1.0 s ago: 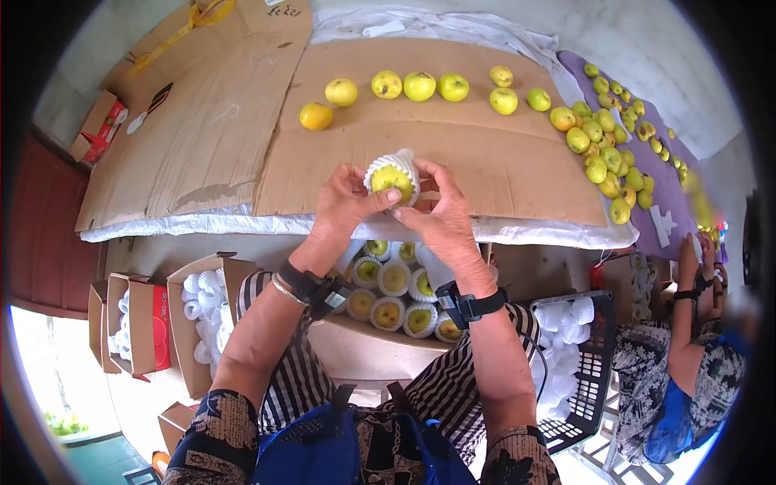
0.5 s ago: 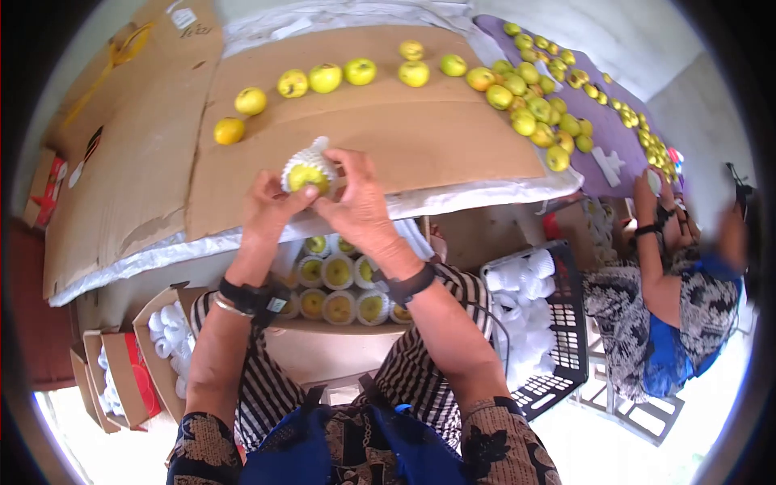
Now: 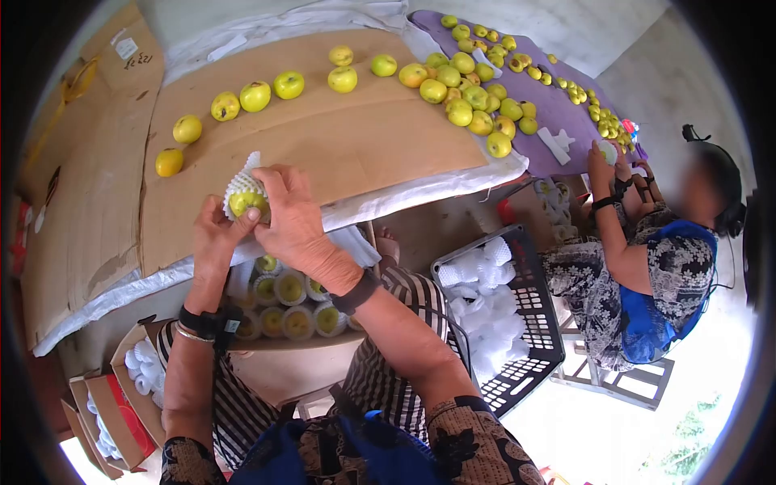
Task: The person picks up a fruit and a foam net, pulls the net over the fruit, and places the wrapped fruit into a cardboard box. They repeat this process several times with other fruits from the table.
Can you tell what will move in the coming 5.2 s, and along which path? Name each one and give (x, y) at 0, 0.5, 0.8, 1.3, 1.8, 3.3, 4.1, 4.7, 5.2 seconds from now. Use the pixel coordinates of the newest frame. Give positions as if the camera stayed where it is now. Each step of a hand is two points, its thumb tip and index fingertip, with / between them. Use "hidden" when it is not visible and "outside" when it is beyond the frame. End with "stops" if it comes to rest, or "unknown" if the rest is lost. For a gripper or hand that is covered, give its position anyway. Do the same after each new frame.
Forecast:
yellow-green apple: (247, 200) (244, 197) (243, 197) (245, 199) (238, 198) (238, 209) (225, 223) (196, 210) (204, 217)
white foam net sleeve: (246, 192) (243, 189) (243, 189) (244, 196) (240, 197) (240, 208) (227, 222) (209, 205) (209, 212)
left hand: (253, 211)/(237, 205) (244, 202)/(233, 194) (237, 195)/(230, 185) (233, 195)/(232, 191) (224, 193)/(235, 190) (209, 194)/(236, 188) (201, 193)/(220, 188) (166, 194)/(182, 181) (176, 196)/(196, 190)
right hand: (259, 220)/(260, 170) (264, 229)/(260, 169) (263, 229)/(260, 166) (266, 223)/(260, 168) (257, 219)/(254, 157) (236, 233)/(235, 177) (233, 249)/(219, 192) (245, 201)/(249, 204) (218, 210)/(231, 202)

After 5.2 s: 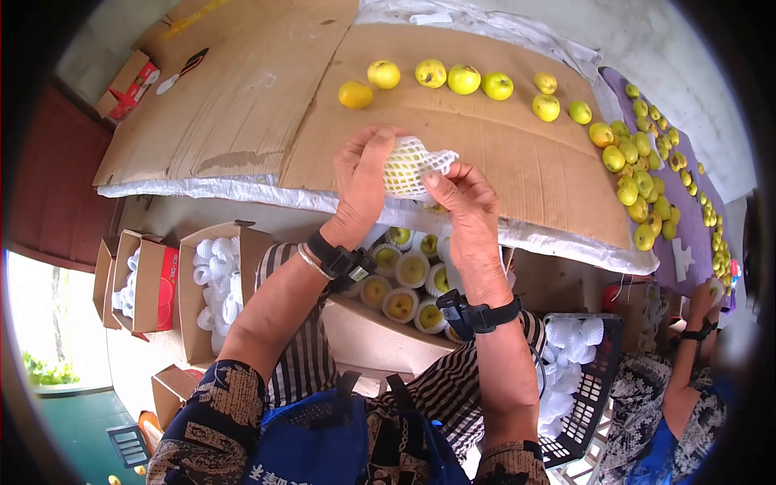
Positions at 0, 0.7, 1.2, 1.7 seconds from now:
yellow-green apple: (403, 169) (404, 175) (403, 177) (421, 177)
white foam net sleeve: (415, 167) (419, 183) (418, 185) (432, 179)
left hand: (385, 132)/(404, 137) (387, 137)/(404, 139) (387, 143)/(403, 145) (399, 144)/(408, 143)
right hand: (432, 172)/(441, 171) (446, 172)/(442, 171) (425, 181)/(424, 172) (443, 188)/(460, 184)

